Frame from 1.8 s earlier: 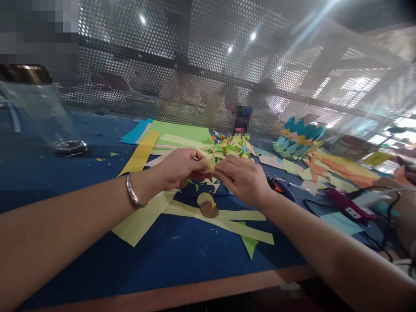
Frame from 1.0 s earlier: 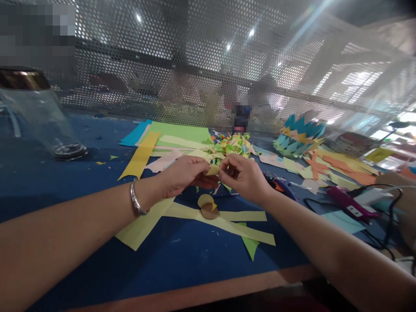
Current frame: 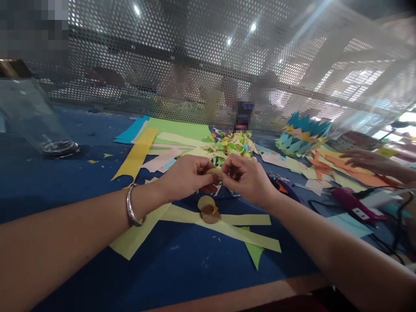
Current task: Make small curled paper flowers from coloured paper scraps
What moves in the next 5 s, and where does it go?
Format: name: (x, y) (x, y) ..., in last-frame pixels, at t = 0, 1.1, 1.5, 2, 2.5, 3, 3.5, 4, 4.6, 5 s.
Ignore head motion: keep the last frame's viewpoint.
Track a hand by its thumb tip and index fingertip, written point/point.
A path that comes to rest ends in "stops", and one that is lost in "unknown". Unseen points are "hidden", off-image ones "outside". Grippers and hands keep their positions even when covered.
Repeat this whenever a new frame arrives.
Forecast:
small yellow paper circle: (215, 173) (216, 172) (214, 174) (218, 175) (219, 172) (216, 165) (222, 163) (220, 165) stops
left hand: (223, 179)/(219, 182) (217, 179)/(216, 179) (211, 184)/(208, 184) (221, 177)/(221, 167) (220, 175)/(215, 174) (219, 163)/(206, 165) (226, 164)/(225, 163) (228, 171)/(226, 167) (227, 173)/(223, 166) (226, 174)/(223, 164)
right hand: (223, 178)/(228, 178) (222, 179)/(227, 180) (222, 180)/(226, 181) (224, 180)/(233, 181) (229, 174)/(232, 176) (221, 177)/(219, 175) (223, 171)/(225, 171) (222, 170)/(226, 171) (221, 170)/(225, 168) (222, 172)/(226, 172)

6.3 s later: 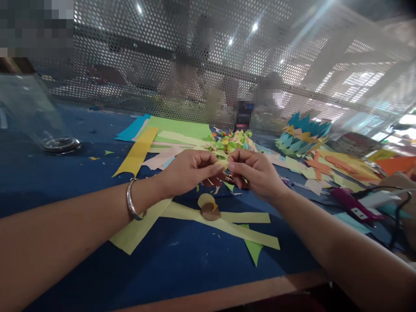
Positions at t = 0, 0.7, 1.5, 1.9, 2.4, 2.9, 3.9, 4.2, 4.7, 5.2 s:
small yellow paper circle: (224, 164) (217, 179) hidden hidden hidden hidden hidden hidden hidden hidden
small yellow paper circle: (206, 200) (209, 200) (212, 169) (216, 168) (220, 168) (220, 168) (219, 172) (220, 175) (219, 177) (219, 170)
left hand: (228, 168)/(223, 177) (210, 204)/(211, 195) (215, 167)/(211, 164) (218, 168)/(212, 166) (226, 174)/(218, 171) (223, 169)/(216, 170) (217, 176)/(215, 178) (212, 180)/(208, 181) (221, 183)/(218, 179) unknown
right hand: (227, 165)/(233, 171) (222, 181)/(226, 184) (221, 176)/(225, 174) (223, 174)/(223, 176) (225, 173)/(228, 175) (224, 171)/(225, 167) (224, 178)/(228, 180) (224, 181)/(228, 183) (225, 184)/(229, 184) (231, 172)/(230, 172)

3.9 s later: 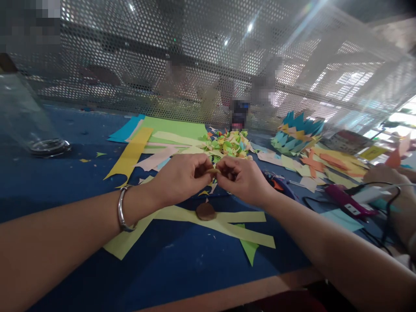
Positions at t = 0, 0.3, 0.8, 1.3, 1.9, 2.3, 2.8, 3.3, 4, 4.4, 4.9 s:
small yellow paper circle: (213, 172) (214, 175) (213, 177) (213, 170) (214, 164) (214, 165) (216, 161) (218, 160) (216, 162) (215, 164) (215, 168)
right hand: (218, 178)/(222, 180) (219, 182)/(223, 183) (220, 184)/(224, 184) (225, 172)/(224, 172) (220, 173)/(215, 172) (219, 174)/(215, 173) (220, 168)/(222, 169) (219, 166)/(223, 167) (218, 166)/(222, 167) (218, 168)/(222, 170) (218, 169)/(222, 172)

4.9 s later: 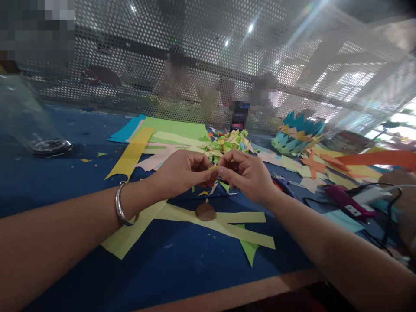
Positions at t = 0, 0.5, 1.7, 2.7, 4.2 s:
small yellow paper circle: (215, 168) (215, 170) (215, 163) (211, 163) (213, 159)
left hand: (221, 175)/(214, 179) (218, 177)/(211, 182) (217, 165)/(212, 159) (213, 163)/(208, 158) (213, 161)/(207, 151)

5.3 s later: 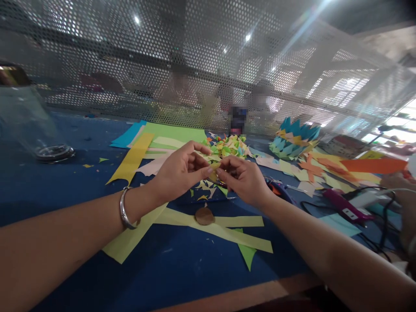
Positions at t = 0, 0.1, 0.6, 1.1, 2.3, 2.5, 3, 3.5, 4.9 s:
small yellow paper circle: (215, 171) (216, 171) (214, 168) (214, 170) (214, 162) (213, 164) (215, 165) (219, 167) (204, 166)
small yellow paper circle: (212, 170) (212, 170) (211, 168) (211, 169) (211, 162) (210, 164) (213, 165) (217, 167) (202, 166)
left hand: (215, 171)/(210, 155) (215, 171)/(210, 158) (212, 169)/(206, 163) (212, 170)/(206, 167) (215, 168)/(207, 168) (213, 168)/(205, 169) (217, 170)/(209, 163) (217, 172)/(221, 169) (206, 167)/(201, 164)
right hand: (218, 171)/(220, 175) (217, 172)/(220, 175) (217, 170)/(219, 174) (217, 171)/(218, 174) (217, 168)/(220, 172) (215, 170)/(216, 172) (220, 163)/(220, 171) (222, 164)/(222, 168) (280, 193)/(285, 196)

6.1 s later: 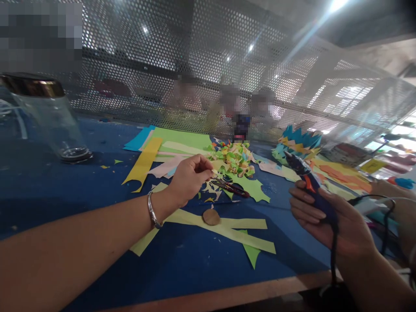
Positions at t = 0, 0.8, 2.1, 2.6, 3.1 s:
blue hot glue gun: (308, 178) (264, 172) (262, 177) (265, 175) hidden
right hand: (318, 191)/(306, 187) (255, 187)/(265, 204) (255, 191)/(265, 207) (257, 189)/(269, 206) unknown

